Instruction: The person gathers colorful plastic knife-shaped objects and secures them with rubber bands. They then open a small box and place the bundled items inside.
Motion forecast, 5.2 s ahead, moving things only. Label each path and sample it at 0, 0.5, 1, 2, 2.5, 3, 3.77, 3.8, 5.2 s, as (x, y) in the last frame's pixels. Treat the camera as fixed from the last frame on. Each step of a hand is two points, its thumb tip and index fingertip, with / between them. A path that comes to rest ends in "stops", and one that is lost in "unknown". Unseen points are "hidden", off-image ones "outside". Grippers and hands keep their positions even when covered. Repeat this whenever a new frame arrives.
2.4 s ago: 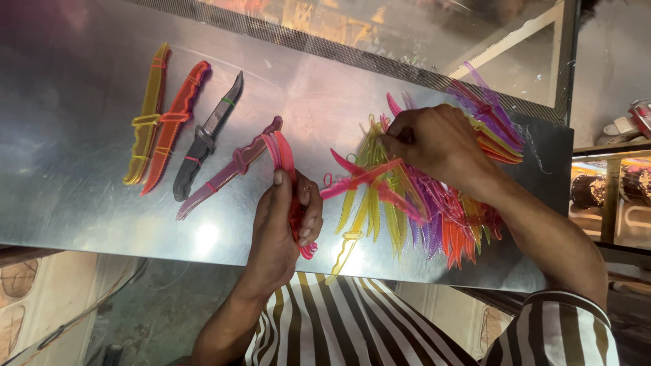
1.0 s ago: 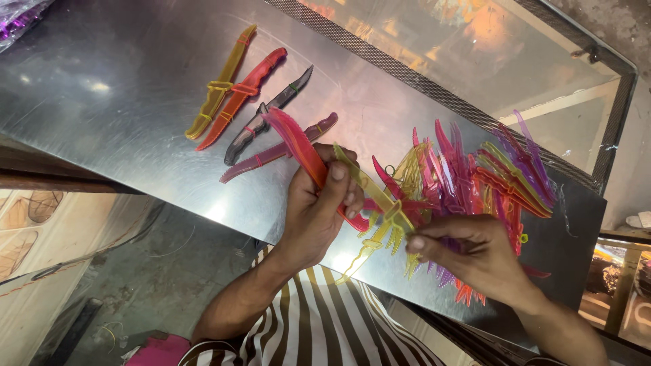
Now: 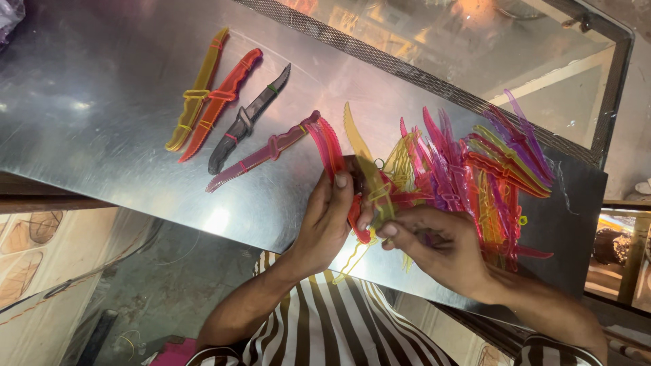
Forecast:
bunch of pink, orange and yellow plastic knives: (341, 181) (344, 178) (355, 183) (316, 173) (341, 186) (358, 186) (361, 189) (360, 190) (307, 170)
translucent yellow plastic knife: (374, 185) (363, 197) (362, 191) (317, 173) (344, 184) (362, 183) hidden hidden hidden
translucent pink plastic knife: (398, 197) (398, 197) (398, 197) (404, 195) (425, 155) (398, 207) (368, 189) (367, 189) (312, 166)
left hand: (342, 174)/(373, 178) (342, 171)/(379, 172) (342, 168)/(379, 192) (300, 159)/(331, 179) (322, 160)/(361, 184) (349, 167)/(387, 173) (355, 178)/(395, 177) (353, 177)/(394, 176) (290, 152)/(327, 167)
right hand: (394, 235)/(387, 225) (372, 245)/(383, 223) (369, 242)/(379, 220) (390, 187)/(390, 175) (433, 135)/(433, 131) (414, 199)/(412, 179) (376, 199)/(381, 172) (376, 201)/(378, 172) (435, 174)/(391, 164)

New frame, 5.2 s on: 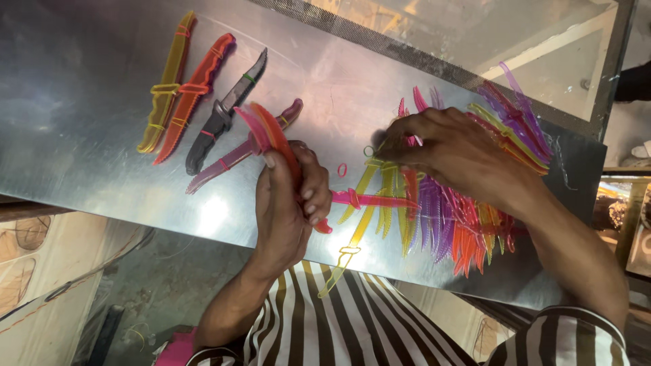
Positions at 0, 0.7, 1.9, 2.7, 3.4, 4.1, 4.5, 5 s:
bunch of pink, orange and yellow plastic knives: (288, 168) (321, 164) (326, 174) (289, 173) (285, 165) (340, 178) (339, 177) (292, 170)
translucent pink plastic knife: (291, 166) (325, 164) hidden hidden hidden hidden hidden hidden
translucent yellow plastic knife: (392, 168) (435, 144) (338, 177) (295, 178) (291, 170) hidden hidden hidden
translucent yellow plastic knife: (352, 247) (352, 247) (352, 247) (352, 247) (364, 277) (353, 181) (347, 182) (296, 168)
left hand: (268, 151)/(310, 163) (301, 141)/(334, 159) (313, 156)/(356, 163) (269, 155)/(308, 167) (260, 142)/(303, 154) (331, 161)/(372, 174) (323, 158)/(360, 175) (277, 149)/(313, 160)
right hand: (427, 159)/(380, 152) (467, 162)/(461, 143) (355, 223)/(353, 199) (392, 194)/(357, 177) (362, 300)/(352, 296) (371, 242)/(365, 221) (369, 263)/(362, 246) (378, 209)/(371, 190)

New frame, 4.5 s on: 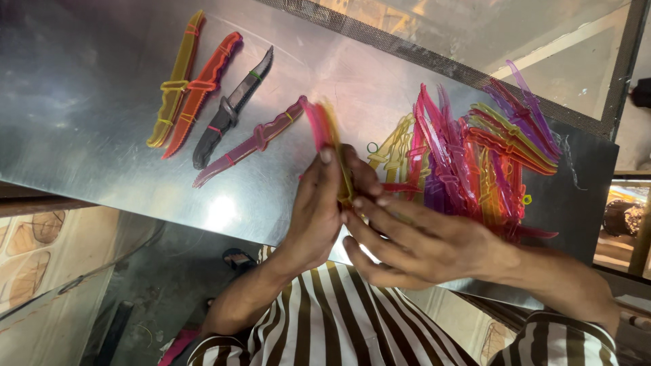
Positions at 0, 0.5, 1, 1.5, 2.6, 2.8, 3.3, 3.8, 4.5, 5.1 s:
bunch of pink, orange and yellow plastic knives: (337, 168) (291, 161) (290, 156) (328, 167) (353, 162) (349, 160) (353, 165) (336, 160) (375, 163) (369, 164)
translucent yellow plastic knife: (343, 171) (295, 158) hidden hidden hidden hidden hidden hidden hidden hidden
translucent pink plastic knife: (393, 187) (361, 187) (384, 189) (416, 201) (378, 134) (374, 136) (361, 168) hidden hidden hidden
left hand: (321, 148)/(358, 166) (276, 139)/(312, 151) (282, 133)/(310, 146) (326, 141)/(350, 157) (351, 138)/(372, 151) (349, 137)/(370, 148) (347, 143)/(377, 143) (349, 160)/(360, 159) (369, 177)/(367, 154) (360, 178)/(359, 158)
right hand: (366, 252)/(358, 235) (377, 201)/(371, 184) (426, 173)/(407, 165) (415, 213)/(420, 195) (384, 174)/(391, 150) (382, 180)/(385, 152) (370, 196)/(371, 166) (400, 178)/(402, 146) (353, 192)/(343, 173) (351, 172)/(350, 172)

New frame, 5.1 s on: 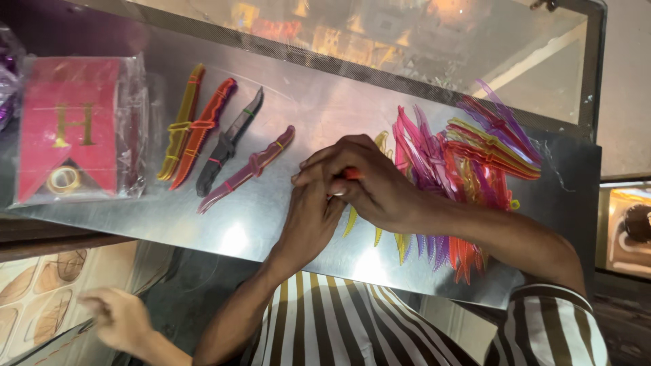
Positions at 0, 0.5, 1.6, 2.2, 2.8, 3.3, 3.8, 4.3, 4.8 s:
bunch of pink, orange and yellow plastic knives: (349, 177) (362, 165) (305, 178) (261, 151) (293, 187) (352, 187) (375, 178) (347, 162) (331, 179)
green rubber band: hidden hidden hidden (347, 184) (351, 200) (365, 209) (359, 194) (351, 176) (343, 159)
left hand: (346, 191)/(343, 173) (357, 198)/(353, 170) (303, 180)/(317, 192) (316, 163)/(306, 156) (333, 205)/(332, 199) (371, 202)/(368, 193) (364, 199)/(363, 189) (338, 180)/(348, 176) (334, 183)/(338, 184)
right hand: (329, 183)/(328, 183) (351, 169)/(345, 175) (361, 173)/(362, 170) (357, 199)/(360, 188) (377, 215)/(378, 200) (401, 213)/(369, 212) (427, 168)/(409, 117) (386, 167)/(370, 162) (442, 247)/(375, 182)

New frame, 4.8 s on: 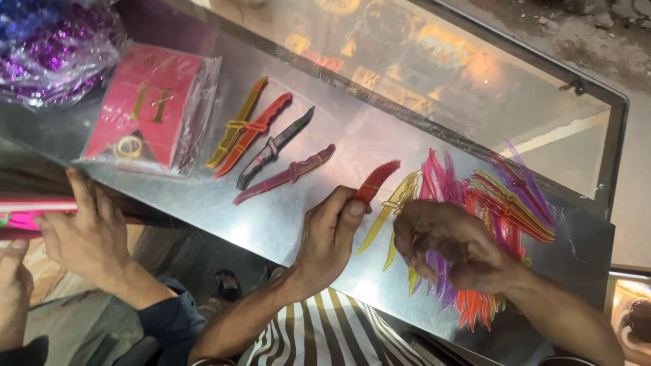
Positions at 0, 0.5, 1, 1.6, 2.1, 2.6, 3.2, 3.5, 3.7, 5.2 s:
bunch of pink, orange and yellow plastic knives: (358, 201) (355, 231) (356, 177) (255, 153) (306, 161) (331, 175) (278, 155) (289, 167) (299, 165) (357, 230)
green rubber band: (372, 186) hidden hidden (221, 115) (307, 136) (334, 160) (230, 122) (228, 146) (244, 143) hidden
pink rubber band: hidden (362, 207) (362, 207) (362, 207) (358, 207) (367, 193) (379, 201) (370, 189) (374, 191) (429, 228)
left hand: (361, 205)/(363, 208) (378, 227)/(349, 207) (365, 186)/(347, 173) (236, 158)/(282, 161) (344, 190)/(335, 174) (356, 193)/(355, 187) (288, 140)/(307, 163) (286, 151)/(317, 167) (301, 152)/(325, 154) (392, 230)/(395, 210)
right hand: (460, 282)/(401, 211) (436, 260)/(420, 229) (400, 230)/(385, 186) (359, 195)/(353, 185) (367, 213)/(367, 202) (384, 205)/(383, 202) (377, 222)/(371, 196) (356, 206)/(360, 170) (365, 201)/(363, 176) (443, 264)/(426, 214)

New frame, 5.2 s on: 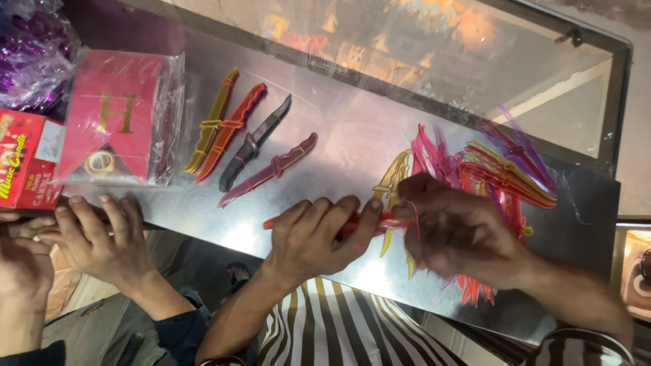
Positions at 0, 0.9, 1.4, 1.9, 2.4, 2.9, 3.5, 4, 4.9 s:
bunch of pink, orange and yellow plastic knives: (341, 223) (275, 161) (266, 140) stops
pink rubber band: (412, 216) hidden hidden hidden (239, 172) (239, 172) (239, 172) (239, 172) hidden
red music candle box: (25, 161) (25, 161) outside (361, 175) (411, 200) (406, 201) (402, 199) (399, 199) (404, 192)
left hand: (375, 221)/(375, 200) (193, 187)/(122, 154) outside (315, 171)/(327, 159) (389, 221)/(375, 156) (383, 222)/(383, 172) (372, 217)/(364, 156) (386, 229)/(371, 167) (391, 185)/(372, 164)
right hand: (428, 253)/(407, 202) (296, 134)/(280, 127) (321, 114)/(309, 96) (414, 192)/(420, 130) (444, 221)/(464, 173) (411, 218)/(408, 177) (414, 159)/(410, 149) (399, 206)/(385, 194) (422, 238)/(410, 210)

